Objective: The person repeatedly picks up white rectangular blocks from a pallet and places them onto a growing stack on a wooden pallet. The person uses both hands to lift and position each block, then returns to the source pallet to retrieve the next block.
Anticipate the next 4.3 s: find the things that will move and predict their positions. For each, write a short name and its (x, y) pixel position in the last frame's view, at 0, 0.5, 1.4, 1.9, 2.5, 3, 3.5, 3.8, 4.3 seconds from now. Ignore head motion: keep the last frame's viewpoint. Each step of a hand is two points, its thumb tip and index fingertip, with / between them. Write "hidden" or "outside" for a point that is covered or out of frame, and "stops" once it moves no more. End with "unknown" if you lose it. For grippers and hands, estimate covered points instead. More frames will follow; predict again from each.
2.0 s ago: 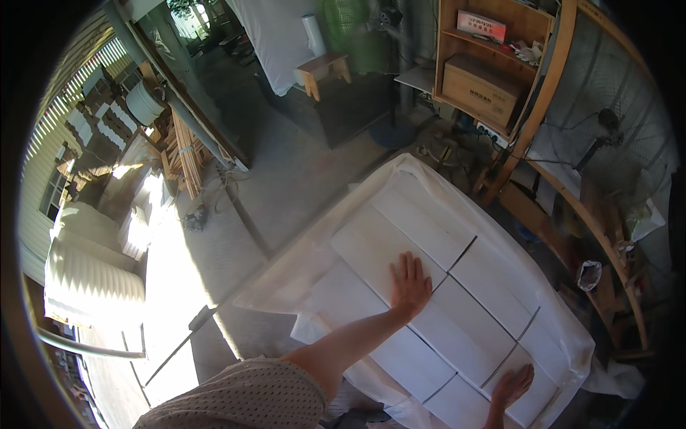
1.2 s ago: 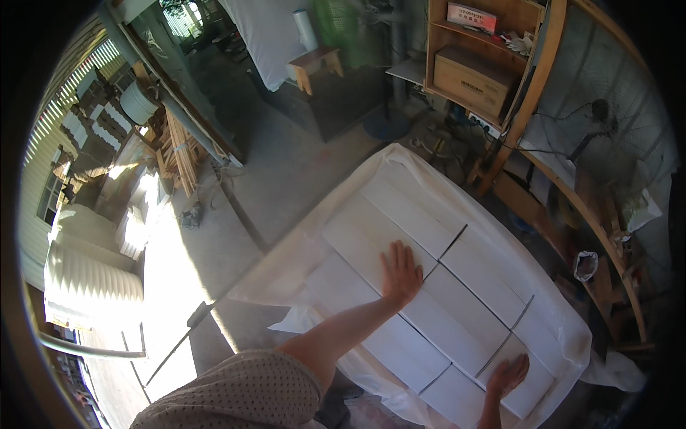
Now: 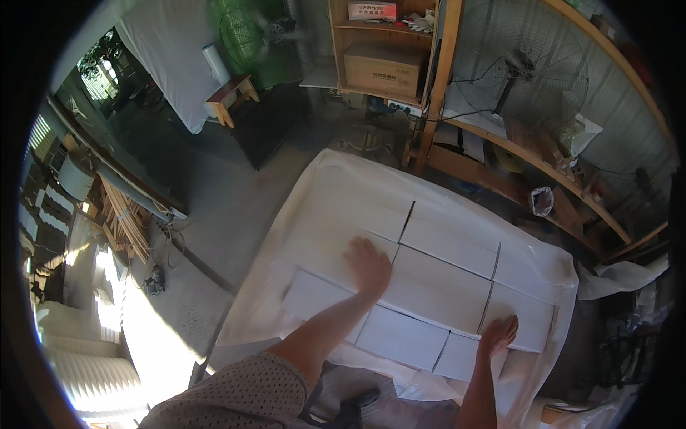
left hand: (382, 254)/(365, 239) (380, 252)/(366, 235) (289, 363)/(292, 352) (300, 365)/(298, 358) (284, 374)/(285, 366) (256, 393)/(256, 387) (243, 405)/(242, 397) outside/(246, 427) outside
right hand: (499, 320)/(512, 316) outside outside (239, 413)/(235, 408) (202, 370)/(200, 370) (177, 376)/(176, 371) (179, 407)/(181, 404) (175, 408)/(177, 404) (190, 428)/(189, 423)

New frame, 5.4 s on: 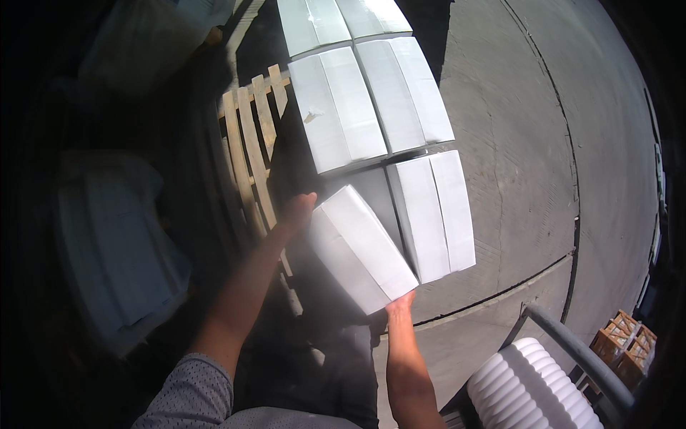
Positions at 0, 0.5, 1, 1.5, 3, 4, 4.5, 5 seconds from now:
white rectangular box: (357, 249) (364, 252) (317, 330) (255, 352) (132, 314) (112, 293) (121, 299) (125, 295)
left hand: (316, 198)/(311, 208) (335, 203)/(332, 210) (272, 314)/(284, 315) (221, 335)/(232, 333) (132, 331)/(137, 325) (125, 324)/(127, 316) (133, 329)/(141, 326) (126, 319)/(131, 319)
right hand: (410, 273)/(398, 264) (415, 271)/(404, 262) (375, 306)/(364, 305) (306, 330)/(290, 328) (112, 273)/(121, 273) (91, 262)/(100, 268) (103, 280)/(107, 268) (111, 261)/(118, 266)

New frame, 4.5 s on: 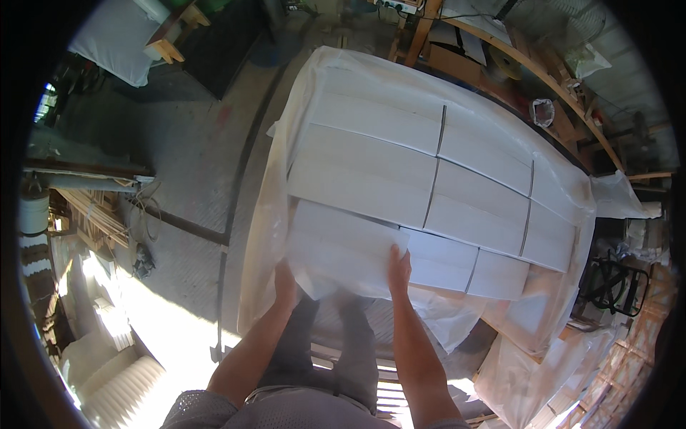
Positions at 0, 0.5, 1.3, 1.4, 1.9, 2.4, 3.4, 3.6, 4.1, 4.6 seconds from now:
white rectangular box: (343, 252) (345, 252) (336, 249) (331, 247) (325, 245) (324, 253) (341, 238) (346, 232) (354, 217) (354, 217)
left hand: (286, 260)/(287, 260) (308, 251)/(306, 241) (288, 252)/(301, 249) (296, 265)/(307, 266) (320, 217)/(302, 204) (321, 223)/(299, 210) (328, 219)/(306, 206) (334, 219)/(309, 205) (331, 215)/(308, 191) (333, 241)/(329, 219)
right hand: (394, 246)/(404, 246) (400, 277)/(387, 277) (381, 263)/(377, 254) (380, 262)/(377, 255) (380, 261)/(372, 262) (365, 275)/(376, 264) (378, 347)/(370, 347) (353, 366)/(345, 364) (313, 385)/(307, 379) (275, 378)/(271, 371)

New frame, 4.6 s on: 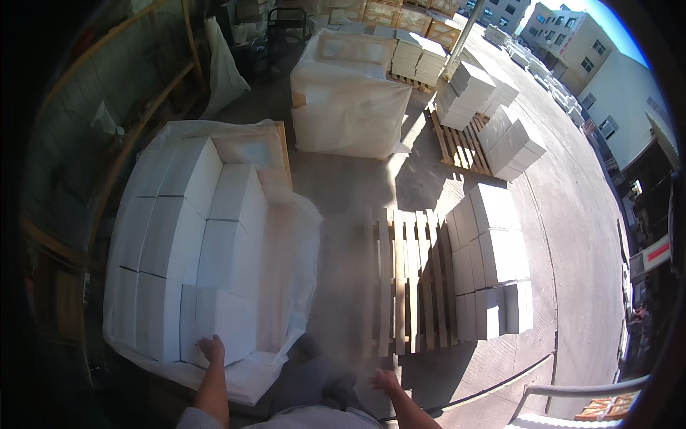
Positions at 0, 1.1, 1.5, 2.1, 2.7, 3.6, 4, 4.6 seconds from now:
white rectangular box: (486, 313) (486, 313) (486, 313) (486, 313) (486, 313) (486, 313) (485, 318) (477, 324)
left hand: (217, 336)/(205, 339) (319, 341)/(312, 343) (348, 356)/(341, 355) (358, 375)/(348, 377) (438, 340)/(432, 340) (489, 298)/(483, 300) (482, 302)/(475, 305) (466, 294)/(462, 297)
right hand: (378, 369)/(374, 374) outside outside (460, 417)/(453, 417) (465, 418)/(458, 422) (485, 350)/(477, 354) (483, 342)/(476, 342) (487, 340)/(481, 338)

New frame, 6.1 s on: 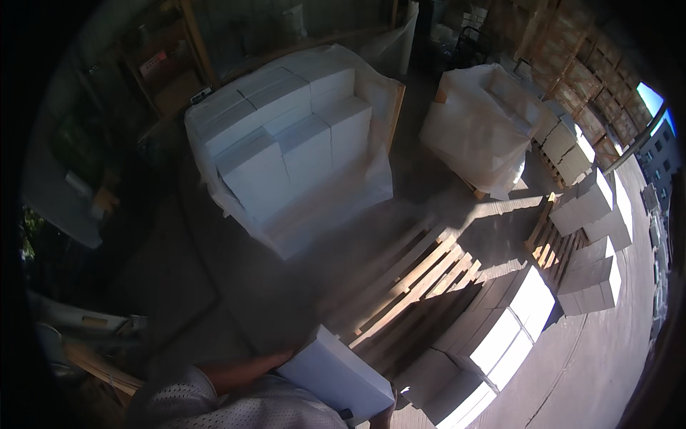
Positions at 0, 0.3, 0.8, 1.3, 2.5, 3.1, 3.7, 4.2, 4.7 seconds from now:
white rectangular box: (339, 375) (350, 371) (335, 292) (309, 192) (304, 117) (295, 122) (293, 110) (301, 102) (294, 142)
left hand: (311, 333)/(317, 344) (313, 331)/(320, 342) (308, 264)/(316, 277) (272, 197)/(282, 203) (284, 142)/(289, 149) (295, 151)/(304, 160) (293, 138)/(302, 146) (281, 94)/(274, 89) (280, 94)/(273, 89)
right hand: (396, 391)/(382, 382) (409, 381)/(396, 375) (403, 312)/(386, 307) (365, 196)/(359, 201) (332, 109)/(332, 121) (317, 113)/(324, 116) (309, 115)/(322, 117) (310, 110)/(318, 115) (335, 165)/(327, 169)

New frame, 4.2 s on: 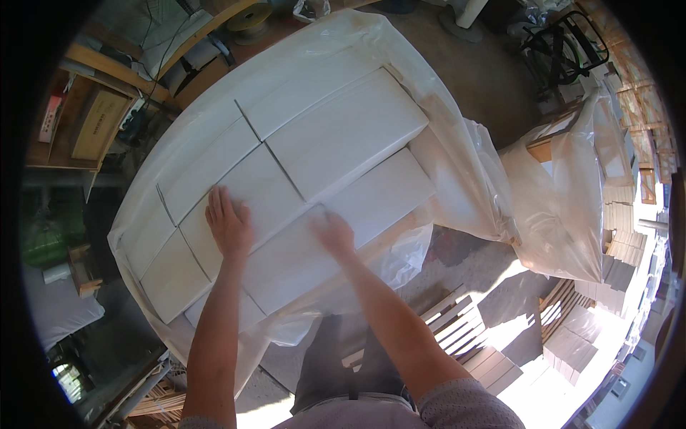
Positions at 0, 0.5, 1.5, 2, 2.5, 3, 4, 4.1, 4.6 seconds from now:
left hand: (244, 203)/(225, 187) (241, 206)/(222, 189) (250, 203)/(230, 189) (243, 189)/(227, 178) (275, 217)/(264, 200) (305, 333)/(301, 322) (357, 383)/(351, 377) (349, 386)/(343, 378) (326, 404)/(323, 394)
right hand: (315, 219)/(330, 212) (358, 271)/(346, 272) (405, 269)/(400, 273) (367, 359)/(364, 359) (346, 387)/(345, 385) (325, 405)/(327, 404) (246, 385)/(246, 384) (247, 390)/(248, 388) (270, 423)/(267, 421)

